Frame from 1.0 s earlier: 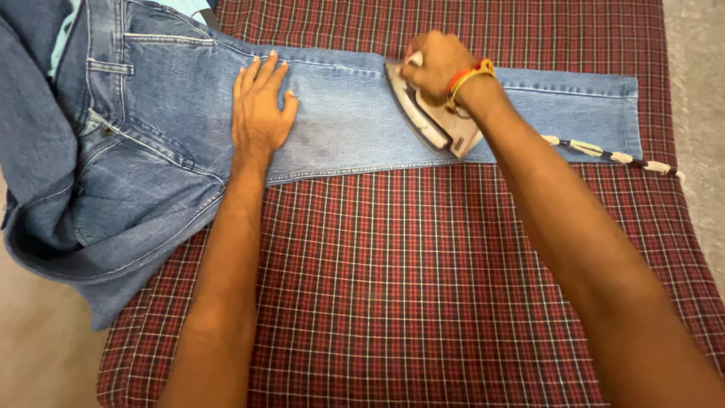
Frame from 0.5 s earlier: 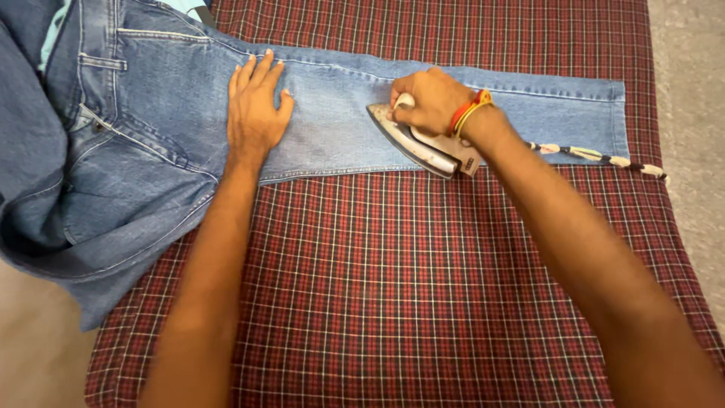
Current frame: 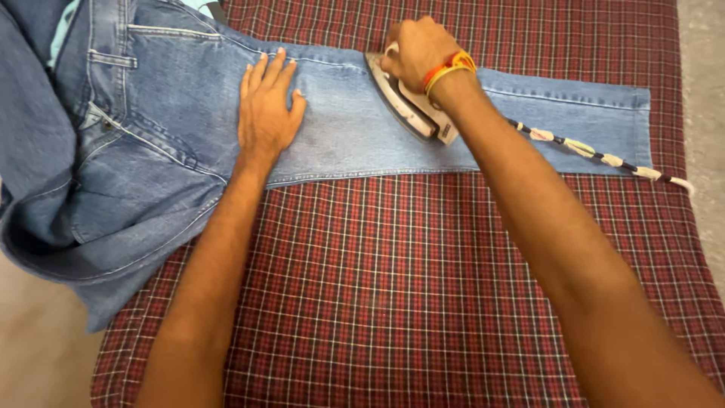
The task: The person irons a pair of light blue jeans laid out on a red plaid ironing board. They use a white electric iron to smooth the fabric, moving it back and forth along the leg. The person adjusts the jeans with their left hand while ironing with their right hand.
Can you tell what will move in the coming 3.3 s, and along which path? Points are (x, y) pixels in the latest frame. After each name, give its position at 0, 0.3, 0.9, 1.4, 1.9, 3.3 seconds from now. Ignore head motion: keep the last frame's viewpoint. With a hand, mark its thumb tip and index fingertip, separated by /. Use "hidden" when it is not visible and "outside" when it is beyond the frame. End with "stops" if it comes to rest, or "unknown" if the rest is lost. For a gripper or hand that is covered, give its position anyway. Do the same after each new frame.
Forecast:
white electric iron: (412, 99) (407, 69) (487, 88) (587, 164) (599, 128) (588, 153)
right hand: (383, 59)/(392, 44) (373, 44)/(388, 24) (454, 68)/(490, 57) (568, 134)/(604, 123) (588, 79)/(630, 84) (592, 97)/(590, 101)

